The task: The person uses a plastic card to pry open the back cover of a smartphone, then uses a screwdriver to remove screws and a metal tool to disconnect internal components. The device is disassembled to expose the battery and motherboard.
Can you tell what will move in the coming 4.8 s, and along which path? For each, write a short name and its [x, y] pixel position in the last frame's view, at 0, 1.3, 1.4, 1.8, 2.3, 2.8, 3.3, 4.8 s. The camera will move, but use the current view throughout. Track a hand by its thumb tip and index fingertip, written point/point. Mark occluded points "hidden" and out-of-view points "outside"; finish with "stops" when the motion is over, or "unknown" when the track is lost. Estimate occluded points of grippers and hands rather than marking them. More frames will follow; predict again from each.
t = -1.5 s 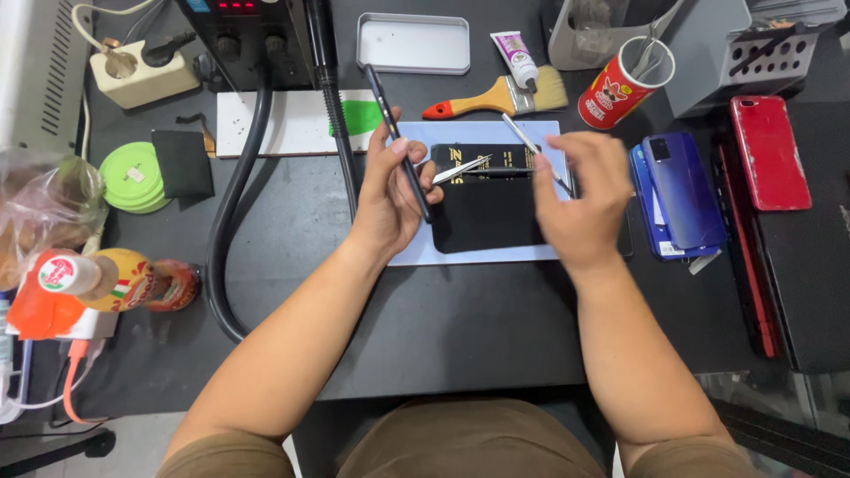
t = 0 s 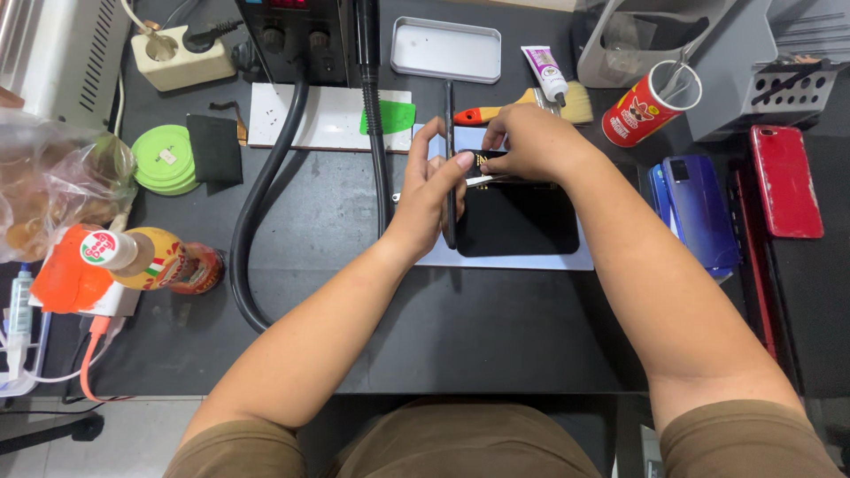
black smartphone: [450, 162] [453, 162] [454, 163] [453, 167] [473, 177] [476, 176] [473, 174] [491, 177]
black plastic card with gold Super Z print: [489, 165] [498, 142] [501, 130] [540, 69] [513, 127] [539, 119] [595, 147] [631, 161]
left hand: [465, 159]/[449, 124] [468, 158]/[458, 129] [468, 159]/[457, 130] [468, 166]/[467, 130] [486, 191]/[492, 145] [500, 192]/[488, 139] [510, 208]/[469, 130] [525, 214]/[468, 156]
right hand: [484, 171]/[494, 150] [488, 114]/[484, 105] [494, 96]/[493, 89] [587, 38]/[573, 37] [611, 69]/[588, 86] [511, 174]/[512, 164] [528, 189]/[532, 164] [529, 184]/[537, 185]

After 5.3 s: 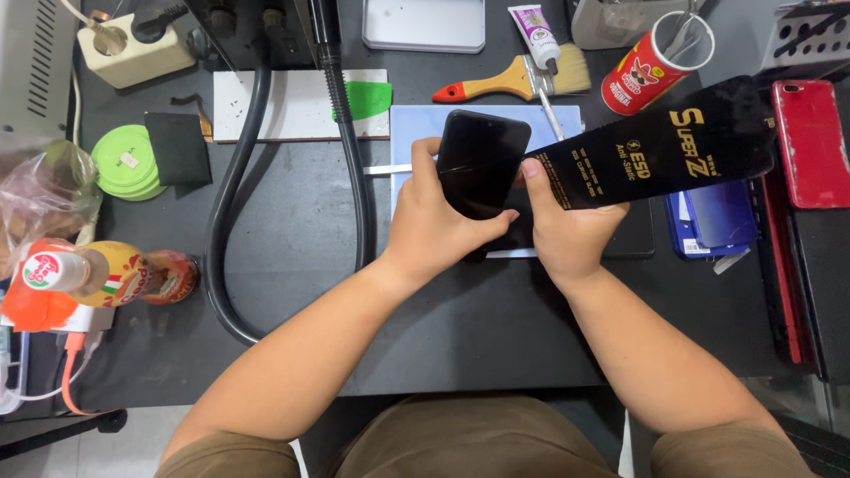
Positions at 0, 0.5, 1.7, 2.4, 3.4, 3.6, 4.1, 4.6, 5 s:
black smartphone: [479, 170] [484, 179] [478, 187] [479, 191] [489, 197] [491, 198] [498, 213] [495, 213] [491, 214]
black plastic card with gold Super Z print: [647, 146] [645, 131] [607, 91] [588, 95] [554, 124] [565, 125] [544, 114] [532, 113] [493, 145]
left hand: [511, 213]/[450, 149] [512, 219]/[456, 152] [495, 229]/[452, 162] [493, 232]/[452, 159] [490, 242]/[462, 164] [490, 246]/[466, 168] [489, 262]/[476, 171] [485, 266]/[471, 173] [485, 266]/[467, 175]
right hand: [529, 163]/[538, 168] [531, 153]/[545, 154] [528, 149]/[528, 150] [525, 157]/[527, 152] [535, 170]/[539, 162] [535, 171]/[540, 162] [521, 167]/[527, 156] [514, 163]/[517, 154] [511, 163]/[508, 146]

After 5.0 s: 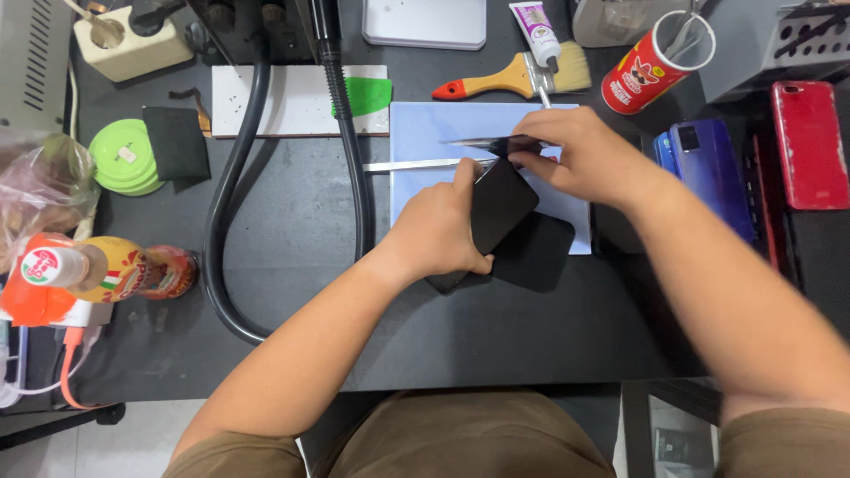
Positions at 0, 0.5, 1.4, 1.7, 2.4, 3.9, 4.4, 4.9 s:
black smartphone: [494, 212] [494, 217] [496, 216] [470, 140] [419, 151] [407, 160] [396, 156] [409, 169]
black plastic card with gold Super Z print: [498, 143] [480, 177] [465, 204] [537, 171] [523, 142] [558, 208] [495, 344] [604, 208]
left hand: [487, 264]/[471, 172] [485, 268]/[476, 173] [479, 231]/[498, 138] [451, 180]/[413, 98] [438, 136]/[409, 113] [439, 152]/[426, 144] [428, 148]/[403, 140] [430, 168]/[422, 153]
right hand: [515, 161]/[512, 144] [520, 168]/[503, 158] [528, 177]/[506, 162] [572, 128]/[569, 113] [484, 212]/[487, 185] [486, 229]/[487, 224] [484, 262]/[494, 244] [496, 241]/[499, 236]

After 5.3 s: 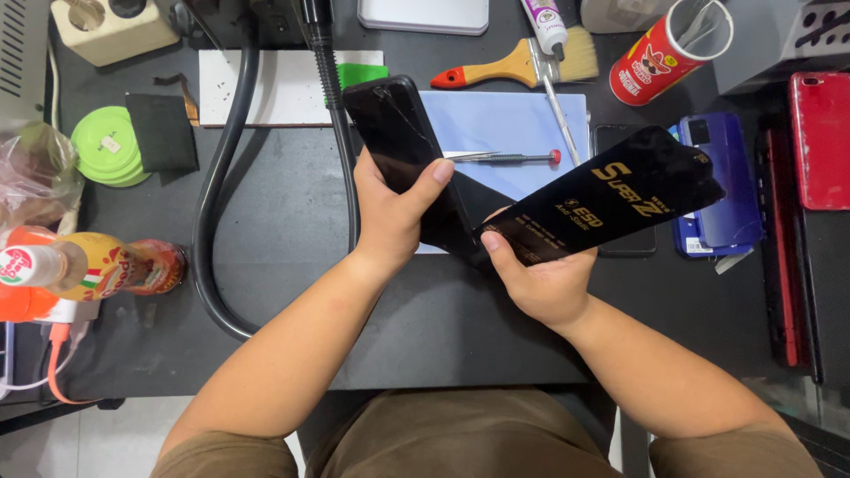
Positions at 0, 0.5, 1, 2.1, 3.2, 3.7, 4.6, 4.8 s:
black smartphone: [409, 159] [408, 160] [405, 161] [419, 170] [471, 177] [472, 177] [495, 193] [498, 192]
black plastic card with gold Super Z print: [600, 199] [582, 227] [585, 223] [580, 239] [618, 218] [556, 219] [674, 192] [650, 217]
left hand: [445, 164]/[426, 133] [461, 164]/[424, 136] [459, 163]/[423, 137] [477, 180]/[439, 148] [472, 165]/[463, 147] [472, 165]/[462, 149] [495, 185]/[482, 168] [498, 186]/[481, 172]
right hand: [490, 234]/[497, 225] [489, 220]/[498, 212] [492, 218]/[501, 211] [488, 217]/[495, 216] [517, 193]/[525, 193] [518, 190]/[526, 194] [546, 167]/[556, 170] [550, 165]/[563, 167]

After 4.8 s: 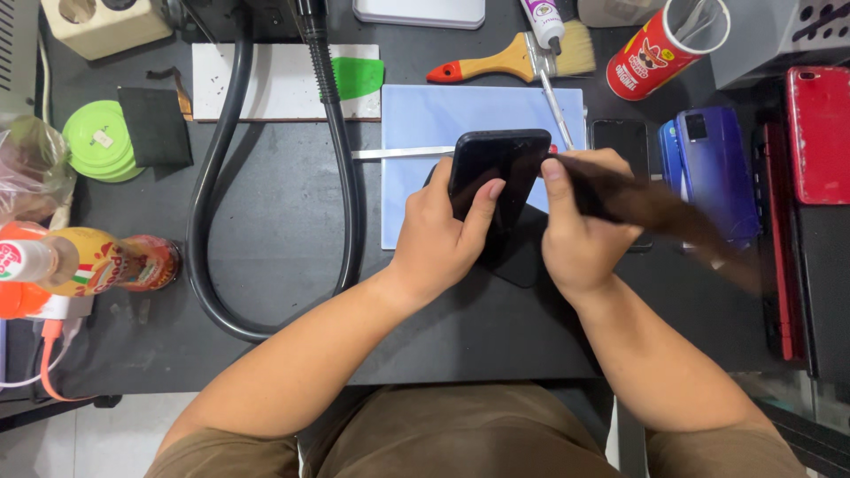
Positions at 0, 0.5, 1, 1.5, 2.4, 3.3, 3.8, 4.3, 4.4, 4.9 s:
black smartphone: [497, 190] [486, 178] [469, 179] [468, 175] [462, 171] [465, 171] [461, 174] [457, 185] [453, 185] [443, 184]
black plastic card with gold Super Z print: [651, 215] [660, 120] [594, 84] [606, 67] [596, 71] [558, 1] outside outside outside [497, 46]
left hand: [497, 184]/[480, 170] [501, 179]/[448, 130] [501, 195]/[443, 133] [500, 189]/[441, 130] [497, 186]/[434, 129] [498, 190]/[437, 127] [496, 189]/[443, 128] [484, 185]/[448, 126] [478, 183]/[446, 128] [456, 177]/[448, 125]
right hand: [550, 163]/[563, 164] [544, 160]/[560, 153] [511, 148]/[515, 150] [512, 142]/[509, 145] [503, 135]/[506, 141] [509, 123]/[507, 117] [512, 123]/[509, 120] [517, 101]/[514, 98] [538, 89]/[524, 85] [511, 123]/[509, 94]

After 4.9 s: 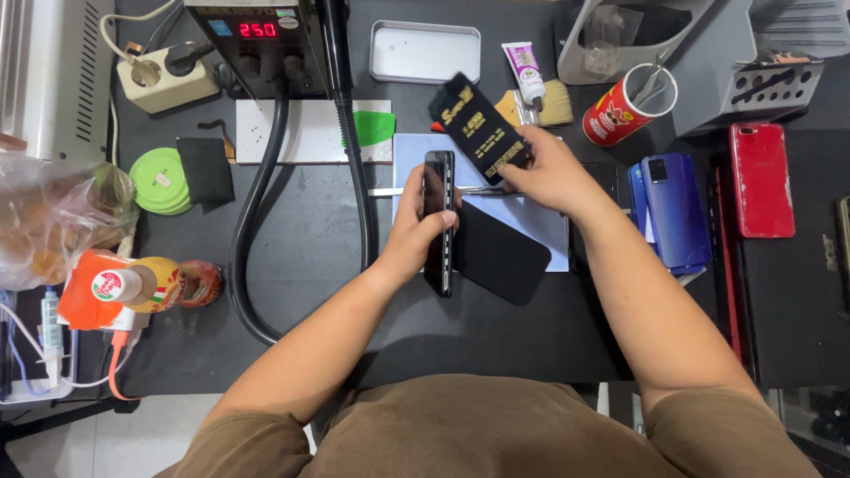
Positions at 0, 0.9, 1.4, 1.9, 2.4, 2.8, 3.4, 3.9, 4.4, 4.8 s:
black smartphone: [440, 222] [419, 211] [427, 204] [434, 198] [431, 194] [431, 192] [436, 197] [426, 197] [499, 224] [514, 219]
black phone back cover: hidden [453, 201] [483, 193] [500, 189] [497, 186] [492, 185] [486, 178] [470, 169] [493, 185] [499, 177]
black plastic card with gold Super Z print: [479, 129] [435, 104] stops
left hand: [451, 216]/[445, 172] [413, 192]/[434, 166] [399, 176]/[458, 186] [395, 170]/[447, 172] [389, 158]/[447, 160] [370, 156]/[448, 162] [441, 179]/[450, 169] [449, 182]/[448, 155] [453, 192]/[471, 174] [480, 217]/[489, 195]
right hand: [498, 169]/[497, 144] [477, 237]/[461, 222] [499, 225]/[481, 208] [508, 226]/[494, 224] [509, 224]/[496, 200] [505, 218]/[495, 187] [488, 226]/[487, 190] [474, 227]/[478, 192] [535, 193]/[556, 132] [552, 168]/[573, 128]

